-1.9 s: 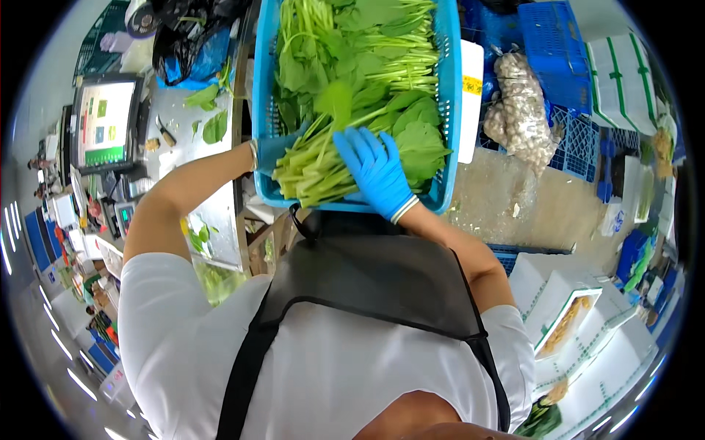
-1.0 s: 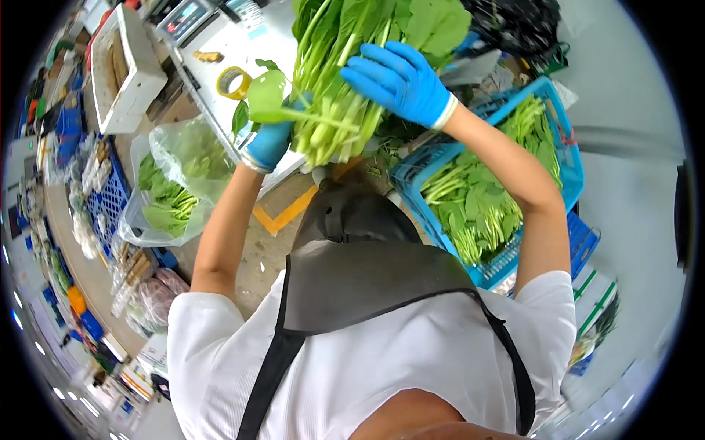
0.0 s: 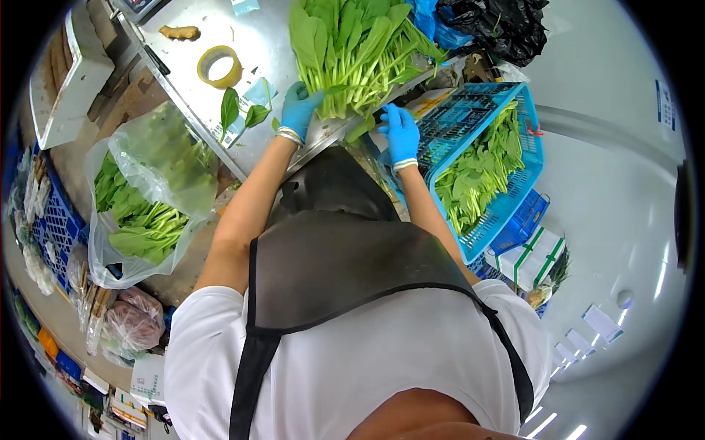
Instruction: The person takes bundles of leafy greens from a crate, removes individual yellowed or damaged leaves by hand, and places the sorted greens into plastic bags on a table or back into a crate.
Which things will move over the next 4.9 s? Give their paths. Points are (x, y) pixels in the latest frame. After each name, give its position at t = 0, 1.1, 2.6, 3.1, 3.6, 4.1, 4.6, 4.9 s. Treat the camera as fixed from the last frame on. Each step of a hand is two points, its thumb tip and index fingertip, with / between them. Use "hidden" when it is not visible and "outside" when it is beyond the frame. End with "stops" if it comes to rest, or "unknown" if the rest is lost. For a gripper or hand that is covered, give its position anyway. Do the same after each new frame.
bunch of leafy greens: hidden hidden (305, 62) (275, 43) (271, 57) (265, 62) (310, 35) (257, 48)
left hand: (321, 90)/(310, 83) (305, 101)/(297, 94) (291, 100)/(298, 91) (303, 87)/(307, 85) (288, 89)/(298, 86) (273, 97)/(285, 90) (295, 112)/(251, 81) (292, 128)/(219, 104)
right hand: (392, 107)/(388, 109) (447, 88)/(449, 83) (336, 97)/(344, 72) (305, 112)/(308, 81) (294, 127)/(320, 93) (314, 113)/(311, 105) (313, 64)/(270, 63) (269, 64)/(239, 75)

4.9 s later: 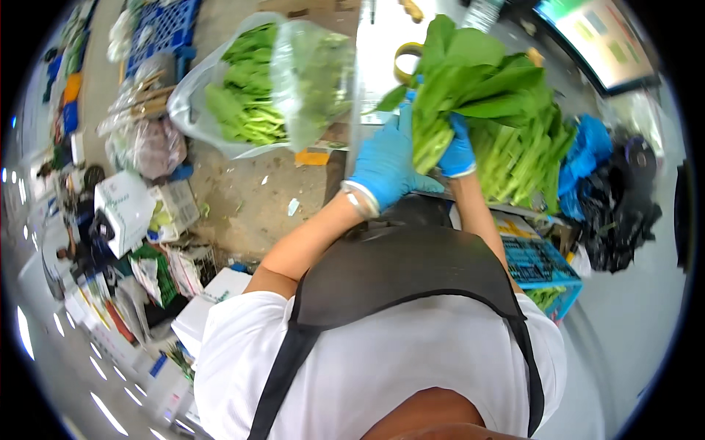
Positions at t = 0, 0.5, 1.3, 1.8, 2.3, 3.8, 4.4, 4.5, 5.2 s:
bunch of leafy greens: (457, 93) (234, 67) (264, 110) stops
clear plastic bag of greens: (268, 86) (249, 110) (280, 95) stops
small narrow green leaf: hidden hidden hidden hidden hidden hidden (610, 256) (597, 270) hidden
left hand: (425, 170)/(394, 101) (177, 89)/(186, 84) (269, 94)/(263, 77) (460, 158)/(459, 165) (457, 162)/(464, 166) (449, 142)/(465, 153) (447, 153)/(468, 153) (445, 153)/(466, 152) (443, 160)/(462, 160)
right hand: (453, 112)/(423, 90) (231, 98)/(237, 72) (435, 179)/(440, 173) (461, 195)/(464, 199) (465, 201)/(464, 199) (501, 205)/(504, 201) (574, 279)/(581, 276) (560, 257)/(570, 266) (518, 206)/(513, 188)

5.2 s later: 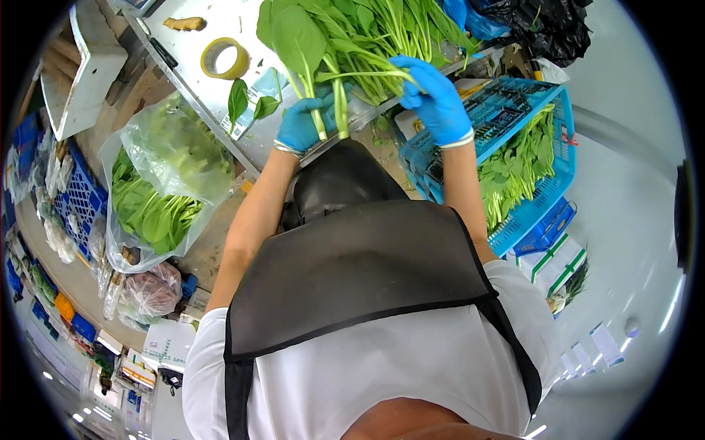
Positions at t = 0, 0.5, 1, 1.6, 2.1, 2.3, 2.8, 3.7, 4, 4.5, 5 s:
bunch of leafy greens: (303, 60) (291, 62) (291, 62) (294, 58) (312, 52) (315, 54) (312, 54) (313, 53) stops
thick leafy green stalk: (358, 55) outside (529, 45) hidden hidden hidden hidden hidden hidden hidden hidden
left hand: (318, 102)/(338, 84) (316, 103)/(330, 81) (327, 97)/(332, 83) (331, 92)/(335, 77) (336, 84)/(340, 77) (327, 86)/(336, 78) (325, 88)/(333, 81) (343, 89)/(349, 88) (334, 108)/(351, 105) (297, 111)/(302, 105) (321, 78)/(325, 77)
right hand: (413, 73)/(395, 62) (464, 35)/(431, 15) (518, 91)/(530, 94) (368, 98)/(393, 82) (348, 126)/(349, 96) (392, 103)/(397, 84) (361, 89)/(361, 84) (357, 108)/(356, 116) (354, 134)/(351, 130) (447, 94)/(457, 89) (319, 107)/(338, 87)

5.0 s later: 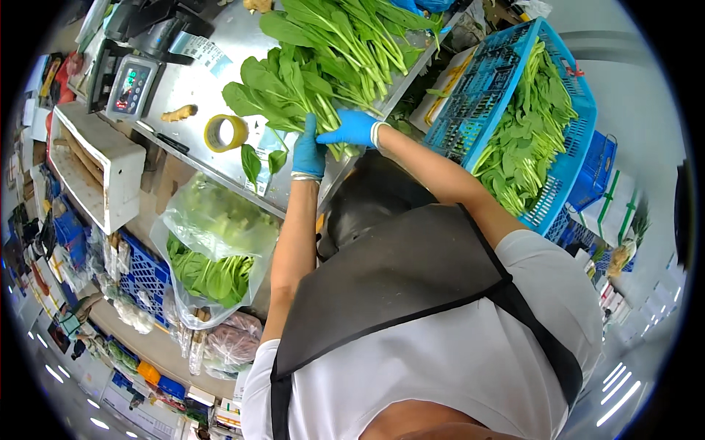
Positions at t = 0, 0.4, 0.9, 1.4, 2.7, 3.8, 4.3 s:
bunch of leafy greens: (289, 101) (248, 103) (228, 153) (235, 184) (190, 289) (205, 260) (205, 260)
left hand: (310, 118)/(316, 114) (285, 146)/(295, 122) (265, 178)/(267, 149) (266, 244)/(217, 223) (178, 327)/(175, 321) (318, 130)/(322, 127) (341, 106)/(344, 112)
right hand: (319, 145)/(332, 118) (297, 190)/(306, 130) (288, 141)/(279, 124) (260, 142)/(229, 173) (207, 283)/(178, 272) (405, 100)/(405, 91) (387, 82)/(392, 77)

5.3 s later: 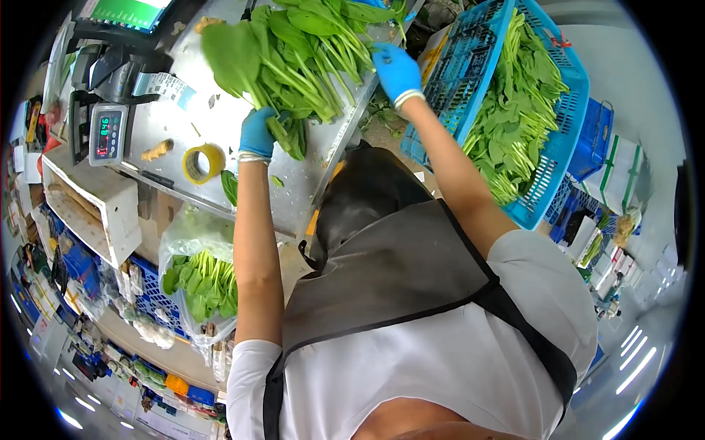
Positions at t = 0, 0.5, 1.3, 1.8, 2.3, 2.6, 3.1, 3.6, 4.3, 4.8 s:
bunch of leafy greens: (242, 71) (222, 114) (278, 93) (271, 92) (274, 143) (251, 151) (219, 128) (214, 146) (271, 75) (265, 111)
left hand: (269, 110)/(274, 104) (228, 135)/(243, 112) (316, 105)/(318, 82) (315, 98)/(311, 85) (310, 166)/(310, 146) (282, 182)/(283, 155) (270, 149)/(266, 130) (267, 161)/(261, 144) (275, 130)/(307, 95) (262, 149)/(297, 113)
right hand: (366, 58)/(368, 53) (375, 50)/(363, 54) (338, 117)/(337, 115) (343, 129)/(345, 113) (339, 203)/(345, 187) (333, 191)/(332, 184) (326, 110)/(358, 63) (337, 85)/(329, 67) (318, 140)/(322, 68) (315, 131)/(310, 110)

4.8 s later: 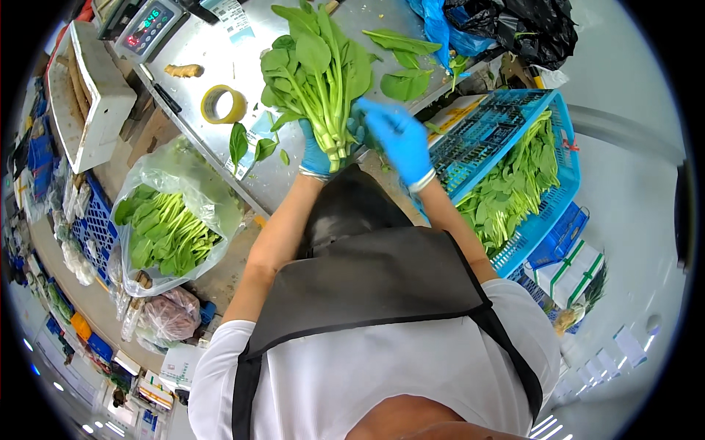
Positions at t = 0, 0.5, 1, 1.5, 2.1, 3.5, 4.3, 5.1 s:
bunch of leafy greens: (317, 86) (320, 93) (321, 87) (323, 84) (326, 83) (318, 89) (313, 87) (347, 71)
oval green leaf with stem: hidden hidden hidden hidden hidden (369, 113) (480, 90) (455, 76)
left hand: (296, 118)/(343, 103) (294, 124)/(347, 108) (294, 112)/(338, 90) (301, 106)/(339, 85) (317, 114)/(350, 108) (292, 111)/(332, 103) (301, 109)/(339, 98) (340, 149)/(297, 110)
right hand: (364, 124)/(365, 105) (367, 74)/(373, 79) (452, 105)/(443, 92) (444, 110)/(420, 106) (357, 125)/(362, 121) (366, 127)/(373, 77) (415, 93)/(429, 78) (362, 109)/(340, 103)

